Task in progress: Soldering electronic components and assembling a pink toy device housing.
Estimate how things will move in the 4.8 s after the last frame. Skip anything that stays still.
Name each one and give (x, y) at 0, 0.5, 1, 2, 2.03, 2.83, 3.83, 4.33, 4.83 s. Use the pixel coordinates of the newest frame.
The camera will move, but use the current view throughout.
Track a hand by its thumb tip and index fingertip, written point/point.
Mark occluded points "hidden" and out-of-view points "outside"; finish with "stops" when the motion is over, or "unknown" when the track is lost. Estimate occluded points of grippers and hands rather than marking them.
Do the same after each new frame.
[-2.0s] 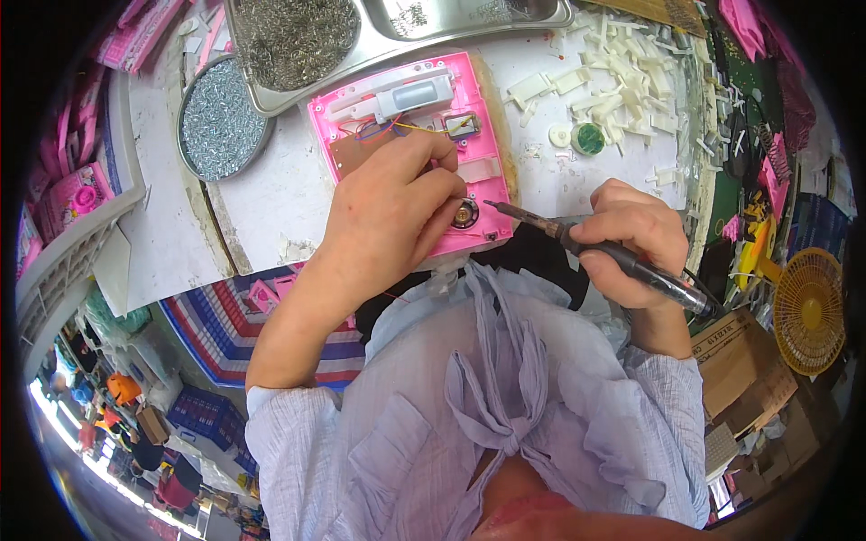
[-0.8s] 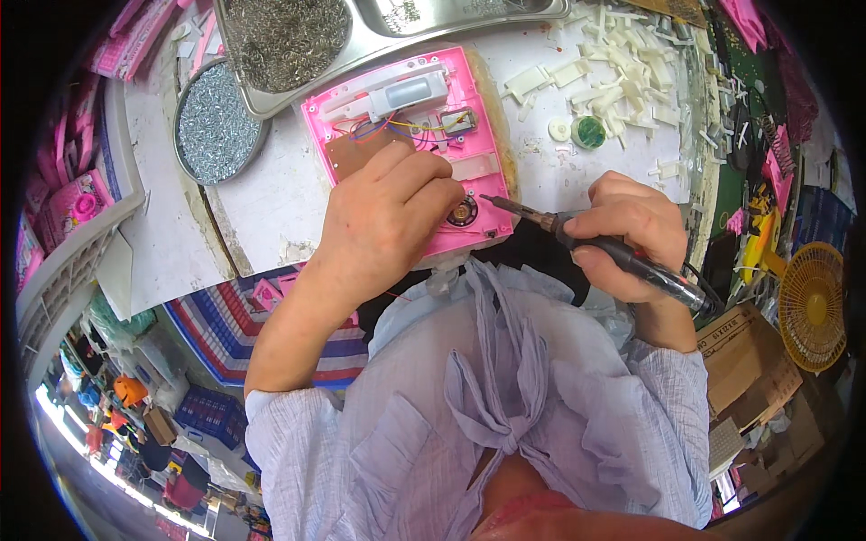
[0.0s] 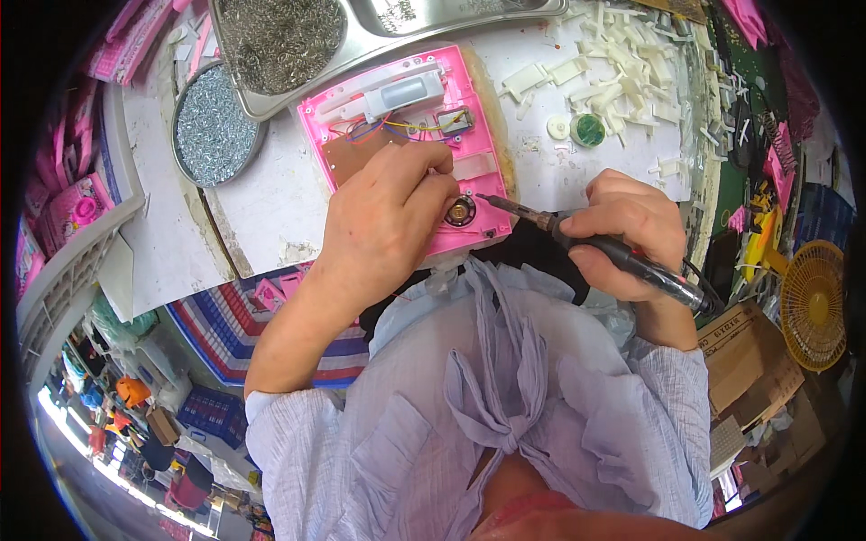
black soldering iron: (610, 250) (611, 247) (606, 250) (602, 252) (601, 253) (810, 264) hidden hidden hidden
right hand: (568, 256)/(573, 223) (572, 256)/(576, 221) (565, 254)/(568, 225) (551, 251)/(552, 227) (553, 252)/(554, 227) (814, 221)/(809, 226) (475, 197)/(491, 187) (485, 191)/(499, 183) (481, 187)/(511, 188)

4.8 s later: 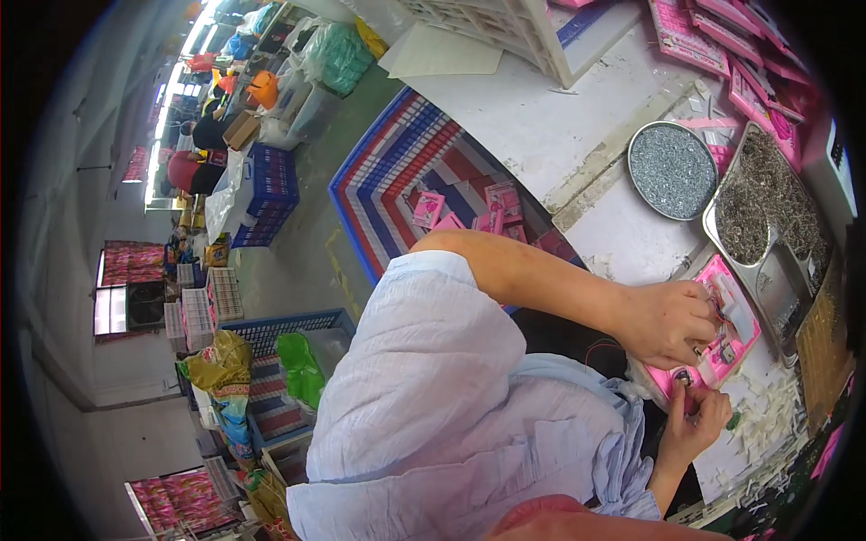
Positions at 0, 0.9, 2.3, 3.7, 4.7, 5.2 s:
pink plastic back cover: hidden hidden hidden hidden (749, 349) (747, 323)
left hand: (677, 369)/(686, 358) (660, 331)/(680, 335) (712, 343)/(727, 340) (719, 354)/(723, 349) (746, 248)/(734, 296) (721, 285)/(724, 216)
right hand: (682, 381)/(690, 399) (720, 419)/(726, 427) (725, 363)/(728, 372) unknown

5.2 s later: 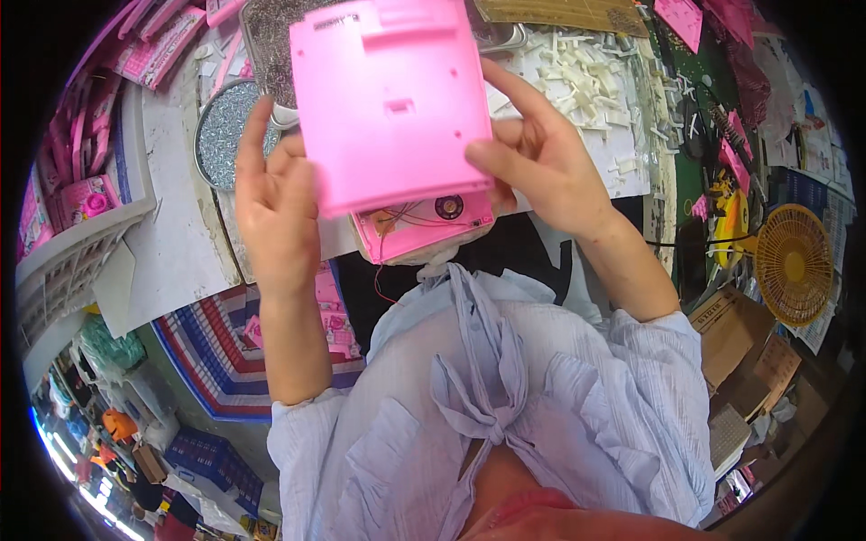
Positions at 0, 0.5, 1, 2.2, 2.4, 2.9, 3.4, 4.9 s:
pink plastic back cover: (392, 105) (409, 163) stops
left hand: (313, 148)/(272, 101) (376, 205)/(342, 152) (376, 218)/(334, 169) (238, 144)/(231, 153) (239, 152)/(234, 159) (327, 149)/(320, 157) (344, 143)/(331, 146) (241, 147)/(237, 149)
right hand: (469, 151)/(476, 63) (471, 183)/(469, 116) (474, 204)/(451, 136) (327, 115)/(320, 105) (258, 125)/(253, 118) (234, 119)/(240, 106) (329, 58)/(333, 55) (437, 87)/(434, 78)

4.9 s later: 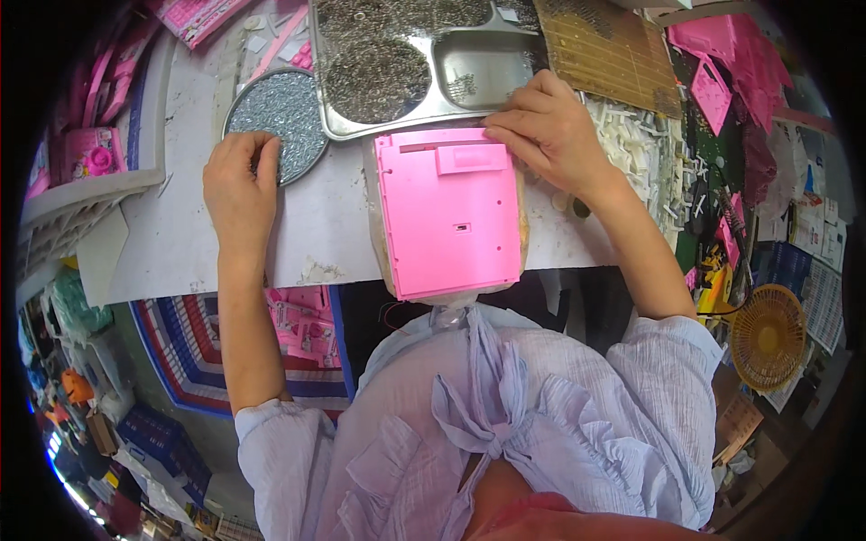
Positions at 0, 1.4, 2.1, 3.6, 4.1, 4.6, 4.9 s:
gray electric screwdriver: hidden hidden hidden hidden (707, 225) (669, 185) (685, 203)
small silver screw: hidden hidden hidden (448, 246) (465, 237) (418, 218) (463, 214)
left hand: (275, 142)/(270, 143) (240, 167)/(240, 160) (491, 264)/(481, 254) (445, 251)/(439, 241) (452, 244)/(451, 233) (330, 162)/(311, 142) (276, 126)/(269, 118)
right hand: (494, 137)/(492, 127) (280, 106)/(286, 101) (551, 223)/(553, 213) unknown

